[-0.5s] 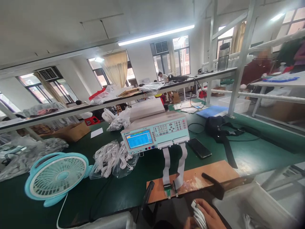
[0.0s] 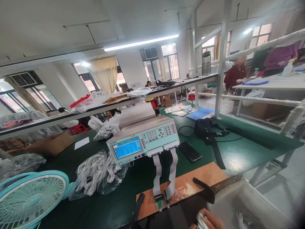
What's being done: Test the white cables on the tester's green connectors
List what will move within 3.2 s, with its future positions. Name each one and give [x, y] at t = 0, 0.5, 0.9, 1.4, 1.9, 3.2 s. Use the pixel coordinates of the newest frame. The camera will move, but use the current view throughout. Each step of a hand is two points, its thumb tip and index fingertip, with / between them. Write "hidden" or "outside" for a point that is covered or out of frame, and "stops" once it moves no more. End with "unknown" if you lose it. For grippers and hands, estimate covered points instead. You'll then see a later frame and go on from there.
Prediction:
coiled white cable: outside outside [197, 228] outside outside outside

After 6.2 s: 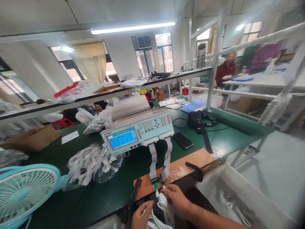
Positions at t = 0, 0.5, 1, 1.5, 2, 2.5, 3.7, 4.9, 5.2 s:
coiled white cable: [165, 207] [173, 222] hidden hidden hidden hidden hidden hidden hidden
coiled white cable: [155, 222] outside [176, 219] [172, 215] [166, 201] [167, 202] [164, 200] [198, 186] hidden
coiled white cable: [150, 225] outside outside outside outside [158, 228] hidden outside [180, 228]
left hand: [152, 200]/[153, 202] [164, 194]/[164, 201] [171, 198]/[173, 205] [168, 206]/[168, 204] [159, 201]/[160, 198] [159, 195]/[162, 198] unknown
right hand: [161, 187]/[165, 194] [164, 193]/[169, 200] [182, 219]/[183, 222] [174, 203]/[173, 207] [164, 188]/[166, 194] [162, 185]/[164, 191] [162, 186]/[163, 193] [198, 193]/[198, 193] [178, 211]/[177, 213]

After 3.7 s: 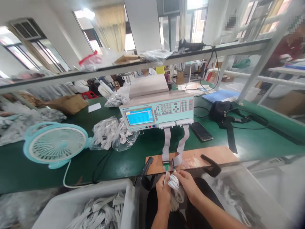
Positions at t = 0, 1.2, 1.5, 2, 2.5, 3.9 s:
coiled white cable: [174, 184] [212, 182] hidden hidden hidden hidden
coiled white cable: hidden [182, 215] [188, 214] [179, 192] [178, 187] [176, 188]
right hand: [174, 172]/[173, 178] [210, 188]/[211, 189] [187, 198]/[185, 199] [180, 178]/[182, 183] [175, 174]/[177, 180] [173, 174]/[174, 178]

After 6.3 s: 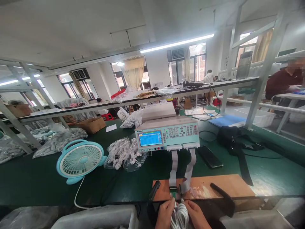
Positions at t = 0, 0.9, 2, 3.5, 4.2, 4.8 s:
coiled white cable: [181, 215] [184, 224] hidden hidden hidden hidden
coiled white cable: hidden outside outside [186, 221] [183, 218] [183, 217]
left hand: [175, 200]/[178, 210] [179, 204]/[179, 215] outside [180, 208]/[182, 215] [176, 203]/[179, 208] [177, 198]/[178, 210]
right hand: [182, 202]/[183, 211] [181, 201]/[184, 212] outside [182, 203]/[184, 210] [180, 199]/[179, 204] [181, 200]/[179, 206]

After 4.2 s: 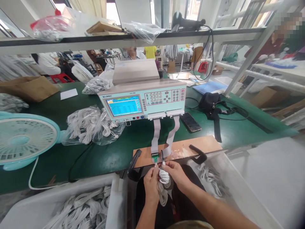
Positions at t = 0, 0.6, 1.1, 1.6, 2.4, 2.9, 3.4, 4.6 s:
coiled white cable: [164, 177] [164, 176] [170, 184] hidden hidden hidden hidden hidden
coiled white cable: [163, 195] [158, 187] [163, 201] [175, 201] [173, 186] [172, 209] [163, 187] [165, 177]
left hand: [158, 166]/[160, 168] [159, 164]/[159, 171] [163, 168]/[165, 174] [164, 180]/[167, 190] [172, 195]/[170, 188] [172, 194]/[171, 198] [164, 176]/[163, 183] [159, 167]/[160, 174]
right hand: [162, 165]/[161, 167] [163, 164]/[160, 167] [167, 170]/[171, 174] [180, 191]/[176, 192] [185, 186]/[179, 177] [171, 197]/[172, 196] unknown

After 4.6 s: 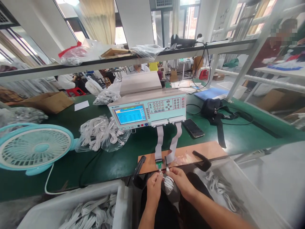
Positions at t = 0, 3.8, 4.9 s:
left hand: [163, 173]/[164, 181] [164, 171]/[164, 178] [164, 172]/[165, 174]
right hand: [167, 171]/[167, 176] [166, 177]/[170, 183] [166, 174]/[172, 178]

